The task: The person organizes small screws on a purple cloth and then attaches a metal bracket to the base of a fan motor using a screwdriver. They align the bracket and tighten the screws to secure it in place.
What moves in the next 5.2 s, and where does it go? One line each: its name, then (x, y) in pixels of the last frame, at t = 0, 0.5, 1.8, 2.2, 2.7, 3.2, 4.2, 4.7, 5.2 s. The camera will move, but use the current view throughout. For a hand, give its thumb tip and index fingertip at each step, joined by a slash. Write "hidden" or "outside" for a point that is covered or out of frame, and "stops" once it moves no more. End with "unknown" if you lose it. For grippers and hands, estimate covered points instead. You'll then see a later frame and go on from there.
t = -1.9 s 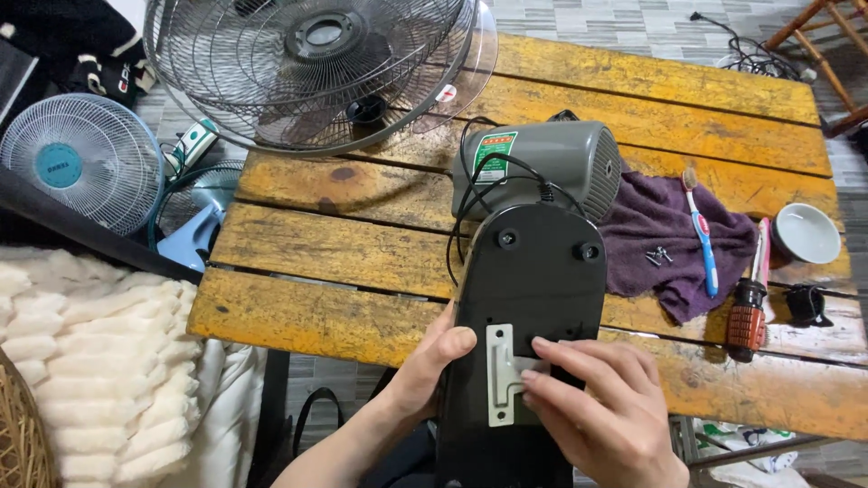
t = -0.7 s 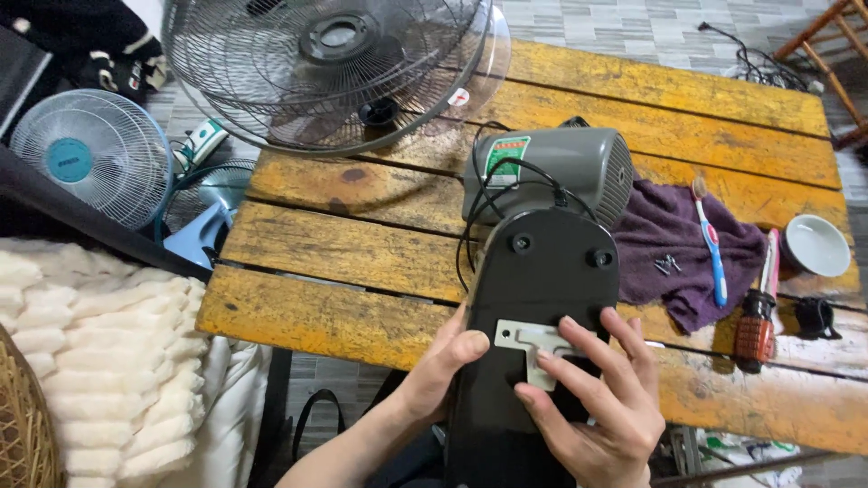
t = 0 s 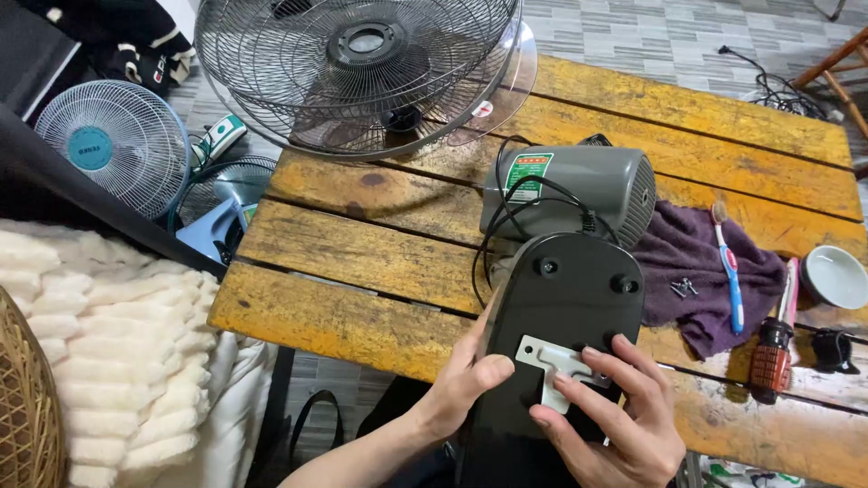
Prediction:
small metal screw: hidden hidden hidden hidden hidden (677, 284) (620, 367) (614, 359) (610, 362)
left hand: (510, 359)/(514, 284) (504, 355)/(509, 284) (528, 349)/(520, 284) (544, 344)/(540, 282) (535, 342)/(532, 285) (539, 340)/(540, 284) (537, 340)/(528, 282) stops
right hand: (537, 407)/(563, 382) (541, 405)/(570, 381) (543, 408)/(567, 378) (545, 407)/(568, 380) (742, 325)/(743, 316) (685, 291)/(688, 290) (632, 382)/(634, 380) (632, 378)/(619, 367) (615, 379)/(618, 367)

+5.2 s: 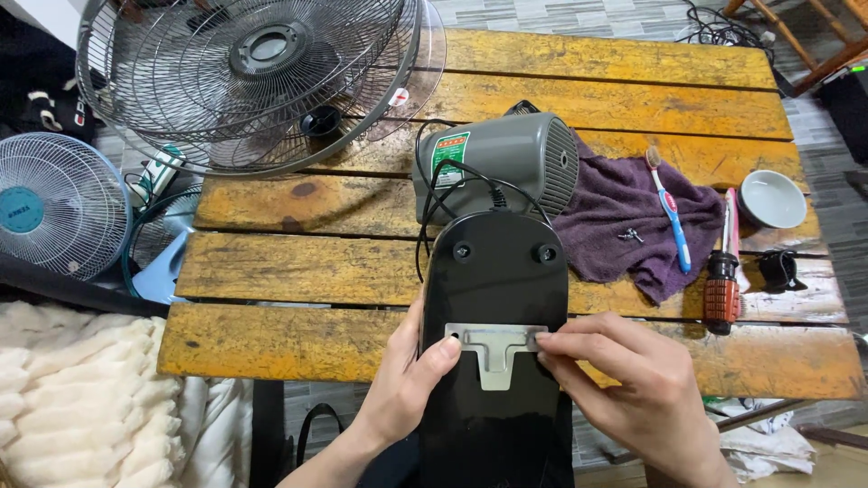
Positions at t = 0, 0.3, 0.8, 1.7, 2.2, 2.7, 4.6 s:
orange-handled screwdriver: (722, 275) (722, 275) (722, 275) (776, 282) (766, 384) (760, 445) hidden
right hand: (543, 354)/(541, 342) (548, 349)/(543, 339) (557, 361)/(562, 331) (772, 306)/(801, 304) unknown

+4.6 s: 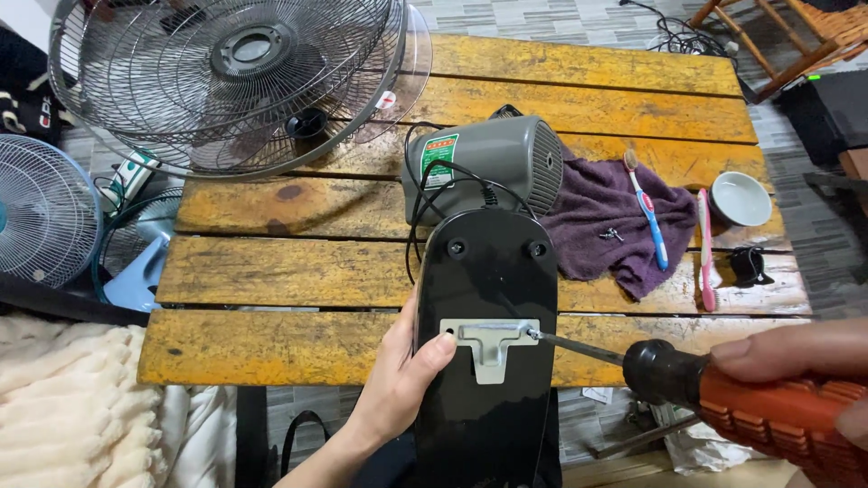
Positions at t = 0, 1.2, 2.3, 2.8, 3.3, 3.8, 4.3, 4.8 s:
orange-handled screwdriver: hidden (727, 363) (714, 364) (725, 385) (720, 348) (692, 390) (692, 361) (691, 349)
small metal screw: hidden (565, 367) (536, 354) (540, 350) (548, 358) stops

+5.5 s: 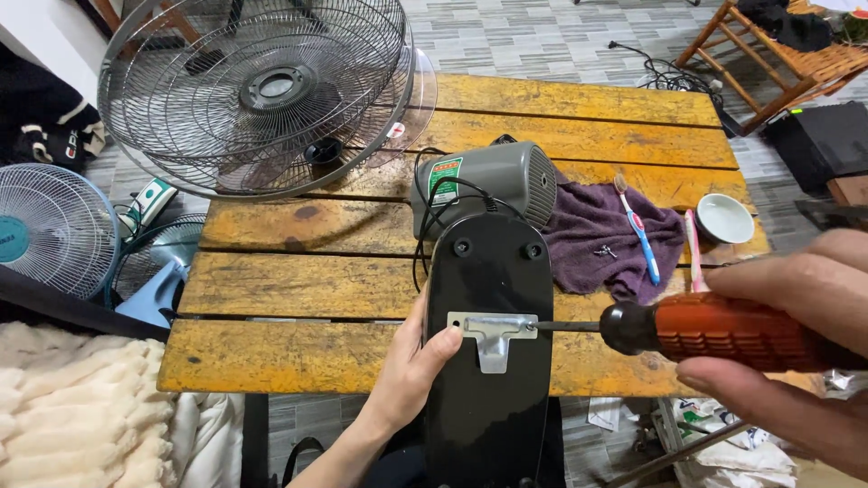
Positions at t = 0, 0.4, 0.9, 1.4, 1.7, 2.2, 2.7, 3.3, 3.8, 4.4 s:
orange-handled screwdriver: (671, 328) (676, 338) (676, 314) (668, 273) (676, 294) (666, 283) (677, 322) (656, 306) (649, 310) (622, 308)
small metal screw: (530, 324) (529, 323) (552, 339) (552, 349) (561, 350) (576, 346) (597, 348) (574, 347) (549, 343) (531, 343)
right hand: (700, 379)/(705, 266) (710, 395)/(708, 294) (705, 346)/(673, 286) (623, 296)/(676, 204) (668, 336)/(646, 266) (630, 328)/(652, 245) (698, 357)/(649, 264) (658, 348)/(662, 250) (641, 371)/(645, 250) (606, 358)/(660, 258)

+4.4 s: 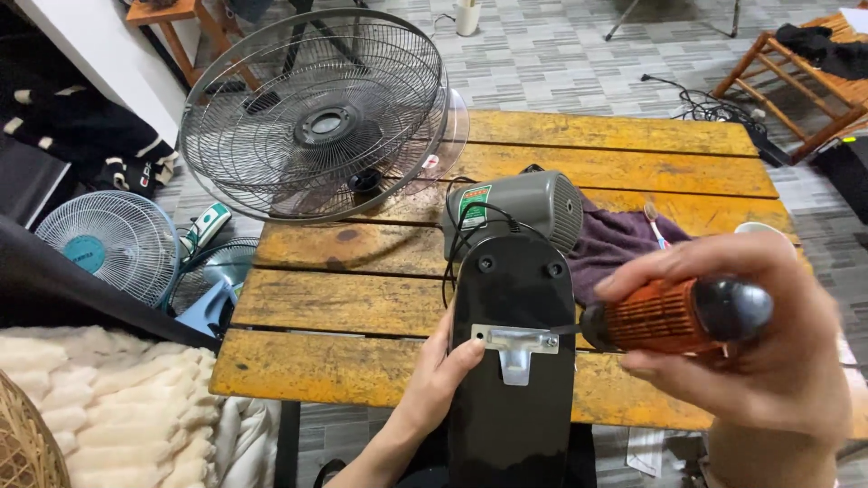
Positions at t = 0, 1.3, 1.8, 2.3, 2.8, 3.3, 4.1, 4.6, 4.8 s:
T-shaped metal bracket: (515, 347) (513, 349) (512, 347) (514, 344) (514, 346) (508, 357) (506, 379) (506, 377) (505, 371)
orange-handled screwdriver: (637, 320) (594, 372) (679, 296) (657, 277) (647, 318) (509, 329) (488, 338) (499, 348) (495, 369)
small metal screw: hidden hidden (642, 276) (637, 275) (589, 309) hidden hidden hidden hidden
left hand: (479, 339)/(474, 288) (481, 343)/(476, 294) (495, 360)/(489, 307) (493, 355)/(487, 299) (489, 358)/(477, 297) (483, 360)/(471, 293) (479, 356)/(472, 297) stops
right hand: (623, 367)/(671, 274) (558, 383)/(549, 322) (647, 302)/(657, 312) (645, 284)/(659, 288) (601, 325)/(601, 316) (506, 349)/(492, 339) (502, 340)/(497, 333) (506, 351)/(499, 342) (498, 359)/(494, 351)

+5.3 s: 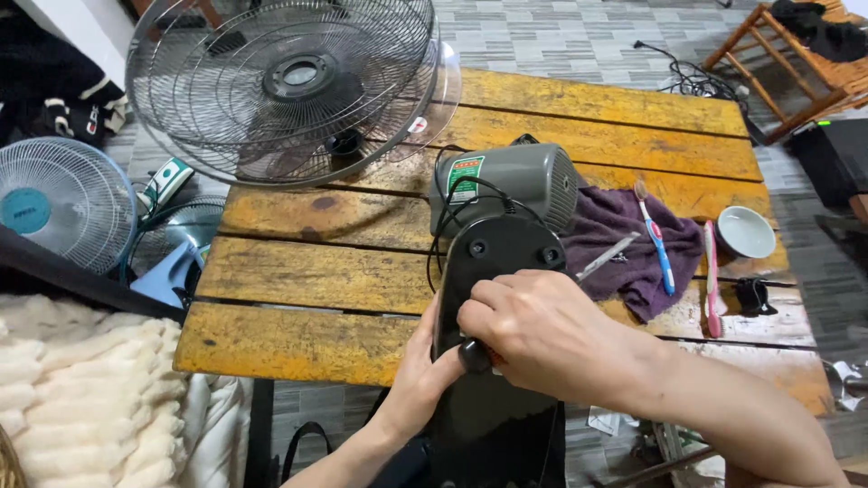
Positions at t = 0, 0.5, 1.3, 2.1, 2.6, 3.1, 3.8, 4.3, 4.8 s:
T-shaped metal bracket: (498, 349) (498, 334) (501, 365) (488, 367) (495, 338) (495, 333) stops
orange-handled screwdriver: (487, 351) (520, 346) (506, 337) (488, 332) (557, 290) (639, 342) (634, 372) (588, 361) (573, 359)
right hand: (495, 343)/(490, 334) (530, 347)/(484, 330) (520, 339)/(480, 333) (502, 337)/(478, 327) (508, 315)/(509, 278) (777, 409)/(766, 409) (788, 416)/(754, 401) (728, 425)/(696, 354) (709, 422)/(705, 343)

